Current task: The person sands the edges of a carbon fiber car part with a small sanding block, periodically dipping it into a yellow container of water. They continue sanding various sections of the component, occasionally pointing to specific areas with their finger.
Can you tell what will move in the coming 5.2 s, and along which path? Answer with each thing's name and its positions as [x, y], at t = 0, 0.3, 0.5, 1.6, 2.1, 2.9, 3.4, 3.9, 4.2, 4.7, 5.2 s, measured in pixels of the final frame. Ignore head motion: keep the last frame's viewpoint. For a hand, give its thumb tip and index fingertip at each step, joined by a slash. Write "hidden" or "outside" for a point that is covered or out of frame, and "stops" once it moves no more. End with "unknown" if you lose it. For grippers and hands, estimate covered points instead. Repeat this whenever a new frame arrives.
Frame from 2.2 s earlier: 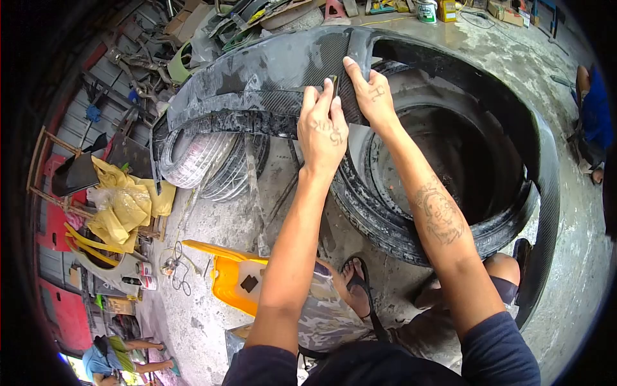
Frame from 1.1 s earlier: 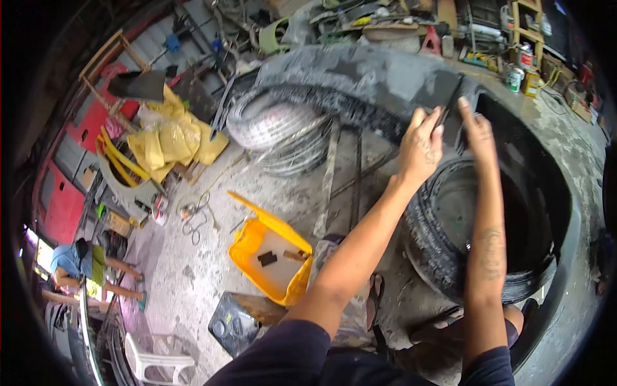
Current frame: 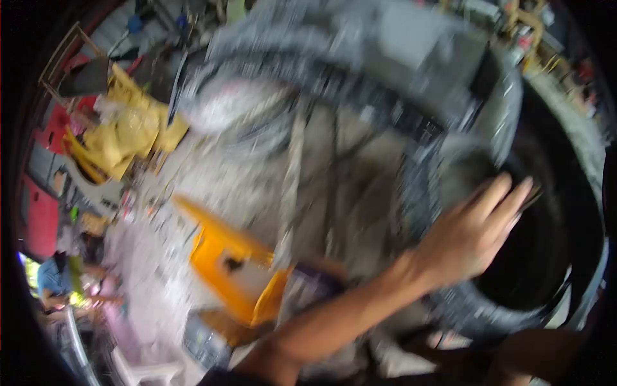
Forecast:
small sanding block wrapped in sandpaper: [529, 197] [527, 192] [521, 196] hidden [237, 262] [488, 101] [482, 107] [483, 111] [482, 118] [465, 75] [485, 108]
left hand: [513, 219]/[529, 176] [510, 214]/[526, 172] [499, 219]/[518, 173] unknown
right hand: [344, 350]/[338, 303] [331, 295]/[325, 248] [364, 333]/[352, 280] unknown

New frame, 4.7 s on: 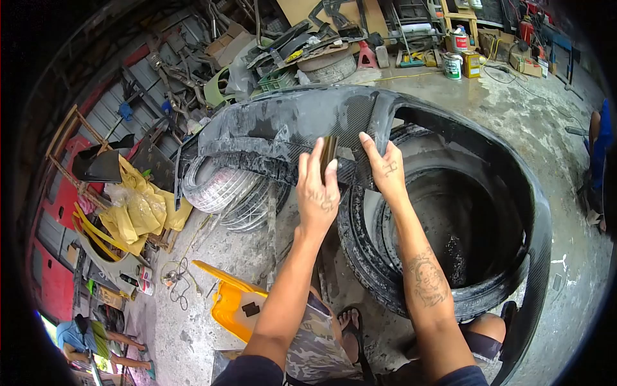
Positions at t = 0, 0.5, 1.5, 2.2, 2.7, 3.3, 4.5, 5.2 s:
small sanding block wrapped in sandpaper: [329, 152] [355, 160] [352, 156] [331, 162] [351, 159] [352, 165] [353, 154] [357, 146]
left hand: [336, 158]/[329, 136] [351, 170]/[351, 149] [349, 171]/[347, 149] [334, 168]/[331, 148] [348, 170]/[348, 149] [350, 173]/[349, 152] [349, 167]/[351, 146] [352, 160]/[350, 140]

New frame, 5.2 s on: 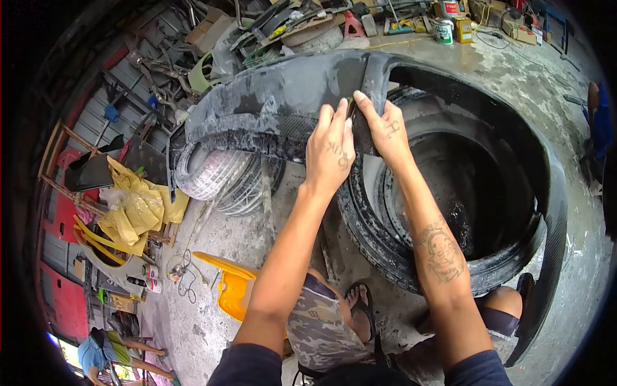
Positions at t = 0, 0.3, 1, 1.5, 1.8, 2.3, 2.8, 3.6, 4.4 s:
small sanding block wrapped in sandpaper: [350, 108] [353, 108] [350, 115] [347, 108] [346, 115] [342, 130] [343, 133] [340, 121] [347, 113]
left hand: [346, 124]/[342, 103] [347, 124]/[345, 103] [347, 131]/[343, 108] [340, 121]/[337, 101] [342, 132]/[338, 109] [343, 141]/[337, 118] [342, 143]/[337, 120] [344, 134]/[336, 113] [346, 128]/[341, 107]

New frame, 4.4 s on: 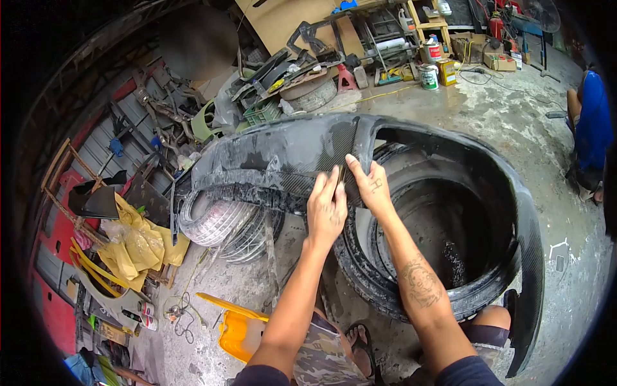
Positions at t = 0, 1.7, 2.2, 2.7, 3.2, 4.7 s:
small sanding block wrapped in sandpaper: [340, 174] hidden [320, 166] [338, 181] [339, 183] [336, 178]
left hand: [339, 187]/[335, 169] [415, 81]/[394, 35] [321, 174]/[315, 160] [338, 191]/[333, 173] [340, 193]/[334, 174] [334, 192]/[330, 172]
right hand: [349, 156]/[349, 167] [360, 157]/[365, 161] [350, 152]/[348, 160] stops

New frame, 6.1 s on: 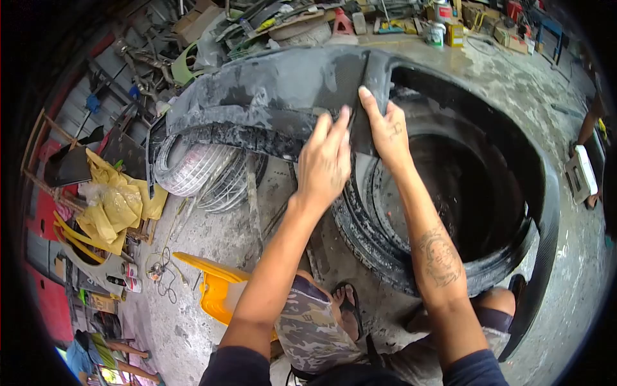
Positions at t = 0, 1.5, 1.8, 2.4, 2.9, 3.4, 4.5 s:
small sanding block wrapped in sandpaper: [348, 118] [352, 101] [317, 115] [344, 121] [347, 132] [348, 131] [342, 107]
left hand: [346, 132]/[347, 108] [350, 112]/[347, 92] [320, 124]/[310, 103] [342, 136]/[340, 111] [345, 148]/[342, 123] [345, 145]/[341, 121] [340, 123]/[337, 99]

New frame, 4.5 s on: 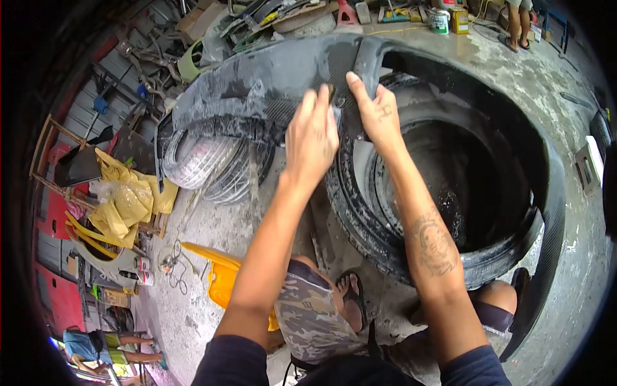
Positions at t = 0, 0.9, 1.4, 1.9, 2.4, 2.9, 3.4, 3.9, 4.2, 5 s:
small sanding block wrapped in sandpaper: [330, 94] [339, 97] [341, 87] [341, 91] [336, 97] [208, 272] [225, 247] [249, 216] [266, 193] [372, 192]
long flat brown sanding stick: hidden hidden hidden hidden hidden hidden hidden [217, 236] [279, 197] [351, 207]
left hand: [329, 109]/[325, 85] [337, 111]/[334, 89] [339, 99]/[335, 80] [340, 106]/[338, 85] [334, 113]/[333, 91] [209, 277]/[201, 268] [280, 287]/[279, 286] [201, 232]/[201, 219] [258, 190]/[261, 183] [344, 187]/[356, 178]
right hand: [348, 74]/[345, 88] [350, 74]/[350, 92] [351, 75]/[350, 93] [353, 75]/[352, 92] [352, 73]/[351, 89] [351, 72]/[352, 84] [353, 73]/[351, 86] [352, 72]/[350, 88] [351, 69]/[352, 83] [382, 199]/[389, 174]

